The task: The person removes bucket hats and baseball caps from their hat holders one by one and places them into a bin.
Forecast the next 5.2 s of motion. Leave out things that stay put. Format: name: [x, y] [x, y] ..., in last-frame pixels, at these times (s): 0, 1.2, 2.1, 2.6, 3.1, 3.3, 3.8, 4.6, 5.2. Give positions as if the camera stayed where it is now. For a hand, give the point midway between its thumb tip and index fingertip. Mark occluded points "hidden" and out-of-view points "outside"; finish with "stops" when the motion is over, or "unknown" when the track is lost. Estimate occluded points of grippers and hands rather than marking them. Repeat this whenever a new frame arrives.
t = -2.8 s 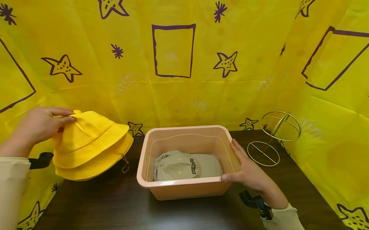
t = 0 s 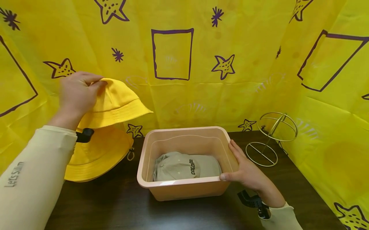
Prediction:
yellow bucket hat with green sprout: [112, 103] [153, 89] [180, 124] [183, 147] [190, 158] [195, 161] [197, 162] [201, 163] [204, 164]
left hand: [101, 78] [127, 65] [161, 105] [172, 125] [181, 146] [183, 159] [187, 170] [190, 176] [191, 178]

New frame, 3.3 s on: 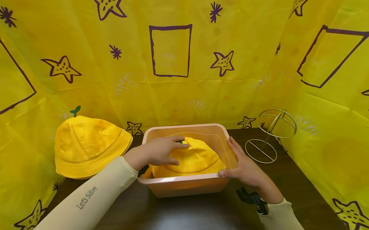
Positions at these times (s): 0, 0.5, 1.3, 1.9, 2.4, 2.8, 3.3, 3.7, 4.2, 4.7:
yellow bucket hat with green sprout: [193, 158] [195, 159] [200, 160] [202, 161] [203, 161] [202, 159] [186, 158] stops
left hand: [182, 156] [186, 167] [189, 173] [190, 175] [190, 174] [193, 169] [176, 164] [127, 147] [81, 138] [69, 125]

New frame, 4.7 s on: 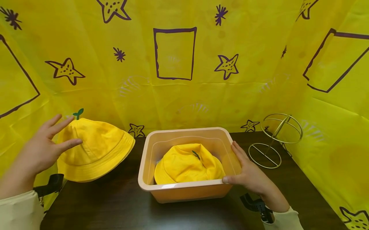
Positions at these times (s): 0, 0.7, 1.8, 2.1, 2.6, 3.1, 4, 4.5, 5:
yellow bucket hat with green sprout: [94, 148] [94, 148] [95, 149] [95, 149] [96, 148] [96, 144] [78, 130] [76, 117] [74, 99]
left hand: [72, 128] [81, 123] [86, 129] [86, 129] [83, 130] [75, 125] [38, 111] unknown

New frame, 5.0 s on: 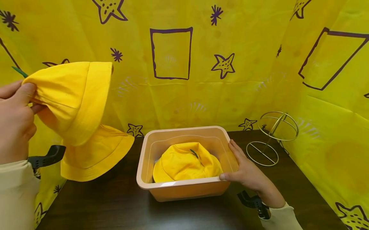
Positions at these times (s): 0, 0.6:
yellow bucket hat with green sprout: [72, 99] [104, 88]
left hand: [26, 80] [60, 63]

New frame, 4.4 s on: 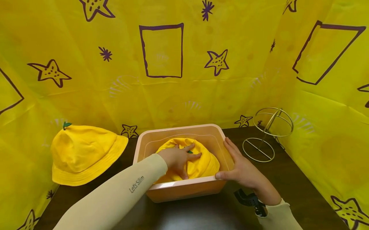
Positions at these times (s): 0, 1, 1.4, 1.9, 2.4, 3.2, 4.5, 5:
yellow bucket hat with green sprout: [195, 160] [198, 163] [199, 163] [198, 162] [192, 160] [183, 160] stops
left hand: [194, 169] [193, 174] [192, 173] [192, 174] [191, 172] [160, 164] [61, 140] [68, 133]

